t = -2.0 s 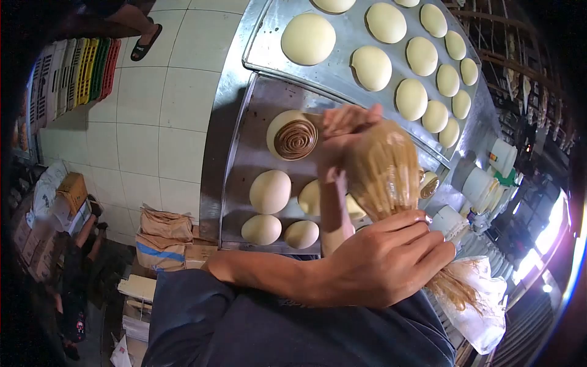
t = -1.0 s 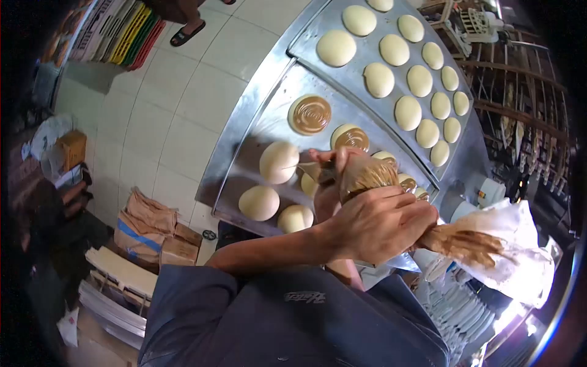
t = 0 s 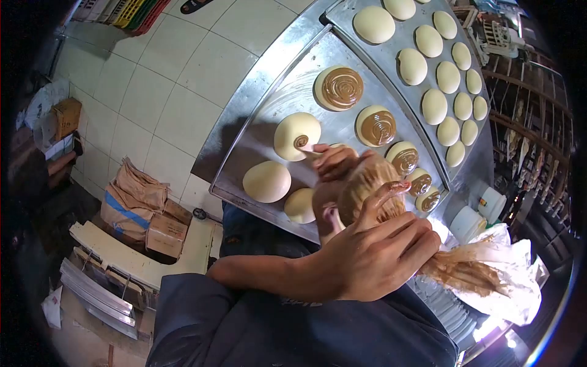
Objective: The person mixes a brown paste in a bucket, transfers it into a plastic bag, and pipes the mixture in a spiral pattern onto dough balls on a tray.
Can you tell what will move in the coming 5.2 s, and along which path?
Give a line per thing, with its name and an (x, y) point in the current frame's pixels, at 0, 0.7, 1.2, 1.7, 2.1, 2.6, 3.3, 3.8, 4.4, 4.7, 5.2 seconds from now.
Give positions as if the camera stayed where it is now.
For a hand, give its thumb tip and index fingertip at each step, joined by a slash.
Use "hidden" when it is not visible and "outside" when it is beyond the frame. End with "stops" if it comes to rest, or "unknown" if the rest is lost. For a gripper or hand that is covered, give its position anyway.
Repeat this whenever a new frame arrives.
plastic piping bag of brown paste: (371, 188) (382, 180) (370, 167) (354, 180) (353, 188) (390, 236) (301, 261) (300, 259) (297, 253) (310, 247) (290, 251)
left hand: (414, 262)/(421, 242) (415, 254)/(418, 239) (418, 242)/(421, 228) (411, 241)/(415, 226) (400, 254)/(406, 244) (396, 317)/(404, 310) (321, 330)/(329, 325) (327, 329)/(331, 322) (328, 323)/(331, 314) stops
right hand: (349, 167)/(351, 151) (371, 178)/(375, 137) (363, 152)/(349, 129) (349, 137)/(328, 132) (336, 166)/(324, 144) (389, 178)/(358, 181) (319, 221)/(287, 218) (317, 214)/(284, 218) (305, 218)/(287, 208) (317, 202)/(296, 203) (297, 211)/(275, 214)

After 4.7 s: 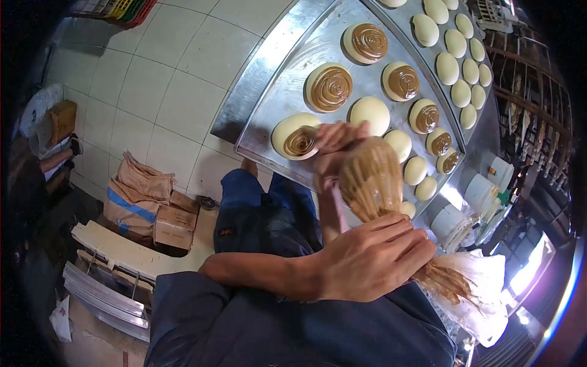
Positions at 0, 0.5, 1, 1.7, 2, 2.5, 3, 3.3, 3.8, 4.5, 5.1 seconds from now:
plastic piping bag of brown paste: (374, 183) (352, 191) (355, 192) (464, 183) (456, 154) (452, 152) (453, 146) (454, 144) (449, 149) (437, 152) (458, 142)
left hand: (409, 267)/(416, 252) (409, 264)/(415, 249) (407, 259)/(410, 245) (486, 241)/(490, 227) (491, 202)/(493, 191) (483, 204)/(490, 187) (480, 206)/(486, 190) (479, 204)/(486, 190) stops
right hand: (368, 140)/(343, 145) (348, 151)/(320, 159) (354, 156)/(334, 149) (447, 154)/(443, 148) (430, 119)/(416, 132) (441, 129)/(419, 137) (441, 135)/(417, 126) (444, 139)/(423, 123) (441, 134)/(418, 142) (419, 133)/(402, 132) (435, 130)/(421, 126)

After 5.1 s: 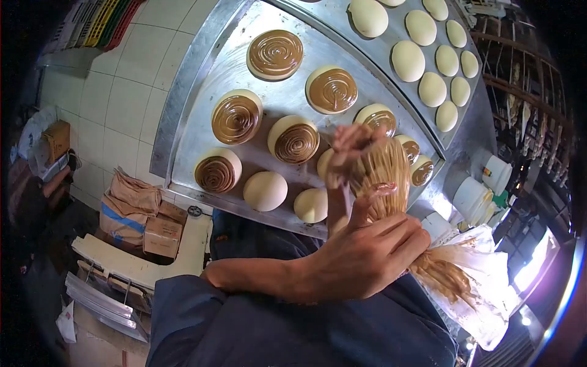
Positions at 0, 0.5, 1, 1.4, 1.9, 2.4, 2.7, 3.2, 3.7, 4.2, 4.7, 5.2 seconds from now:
plastic piping bag of brown paste: (383, 172) (366, 169) (424, 213) (411, 212) (413, 211) (413, 213) (408, 210) (416, 204) (401, 205) (385, 211) (404, 225) (439, 227)
left hand: (404, 260)/(413, 246) (398, 265)/(404, 249) (438, 271)/(446, 260) (437, 262)/(446, 248) (428, 267)/(443, 252) (429, 268)/(441, 254) (427, 269)/(441, 254) (429, 261)/(440, 249) (427, 261)/(438, 249) (423, 268)/(435, 253) (436, 278)/(442, 270) (459, 259)/(464, 253)
right hand: (357, 154)/(340, 150) (362, 137)/(337, 130) (420, 192)/(398, 191) (404, 185)/(380, 193) (407, 191)/(380, 193) (405, 192)/(382, 195) (392, 195)/(377, 189) (405, 181)/(394, 173) (386, 184)/(377, 167) (384, 185)/(387, 182) (392, 212)/(394, 191) (426, 201)/(412, 210)

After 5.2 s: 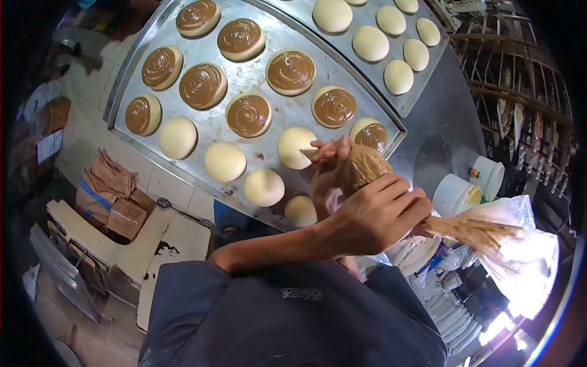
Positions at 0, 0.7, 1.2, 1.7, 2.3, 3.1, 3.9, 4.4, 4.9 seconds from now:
plastic piping bag of brown paste: (369, 169) (366, 172) (364, 174) (355, 169) (369, 173) (354, 179) (403, 207) (396, 215) (403, 211)
left hand: (414, 224)/(420, 209) (386, 238)/(401, 215) (386, 241)/(399, 219) (387, 238)/(401, 215) (385, 237)/(396, 216) (379, 239)/(390, 223) (428, 251)/(430, 240) (426, 257)/(431, 245) (425, 258)/(432, 245)
right hand: (347, 138)/(330, 154) (360, 156)/(333, 164) (363, 164)/(339, 160) (342, 148)/(327, 156) (354, 153)/(342, 146) (347, 159)/(339, 160) (389, 184)/(370, 192) (392, 203)/(380, 187) (400, 198)/(385, 188)

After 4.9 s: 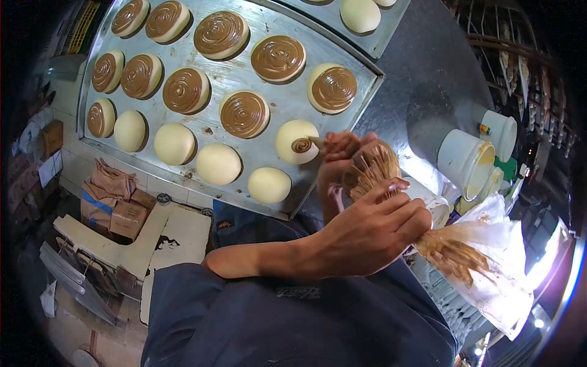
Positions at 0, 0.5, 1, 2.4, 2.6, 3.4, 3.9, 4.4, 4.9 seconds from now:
plastic piping bag of brown paste: (374, 171) (354, 181) (379, 172) (341, 187) (370, 228) (82, 156) (77, 160) (86, 149) (83, 155)
left hand: (412, 241)/(421, 221) (404, 244)/(410, 228) (405, 243)/(412, 229) (374, 269)/(388, 250) (378, 329)/(398, 326) (69, 224)/(55, 199) (67, 225)/(53, 199) (75, 230)/(62, 199) (71, 225)/(59, 195)
right hand: (372, 154)/(349, 142) (355, 159)/(335, 153) (374, 144)/(356, 144) (344, 148)/(324, 157) (376, 171)/(373, 161) (101, 128)/(102, 142) (91, 134)/(93, 147) (104, 126)/(101, 146) (96, 148)/(100, 143)

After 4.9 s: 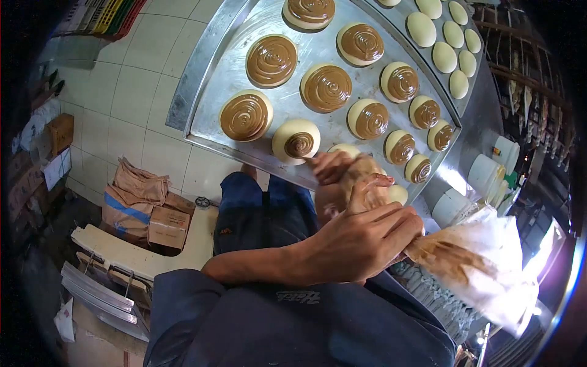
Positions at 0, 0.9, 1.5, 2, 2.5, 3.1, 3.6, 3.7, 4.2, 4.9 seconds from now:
plastic piping bag of brown paste: (365, 180) (381, 170) (343, 184) (409, 210) (411, 207) (411, 206) (420, 194) (405, 198) (414, 200) (391, 195)
left hand: (389, 259)/(410, 231) (394, 259)/(414, 228) (391, 259)/(408, 235) (430, 275)/(447, 257) (441, 257)/(450, 246) (443, 254)/(450, 244) (446, 249)/(450, 239) (444, 249)/(449, 240) (440, 250)/(445, 242) (436, 247)/(441, 240)
right hand: (364, 172)/(337, 162) (366, 140)/(352, 130) (348, 171)/(329, 154) (406, 170)/(381, 189) (402, 171)/(384, 178) (404, 172)/(387, 184) (411, 152)/(397, 160) (393, 163)/(380, 165) (403, 174)/(389, 176) (362, 149)/(355, 162)

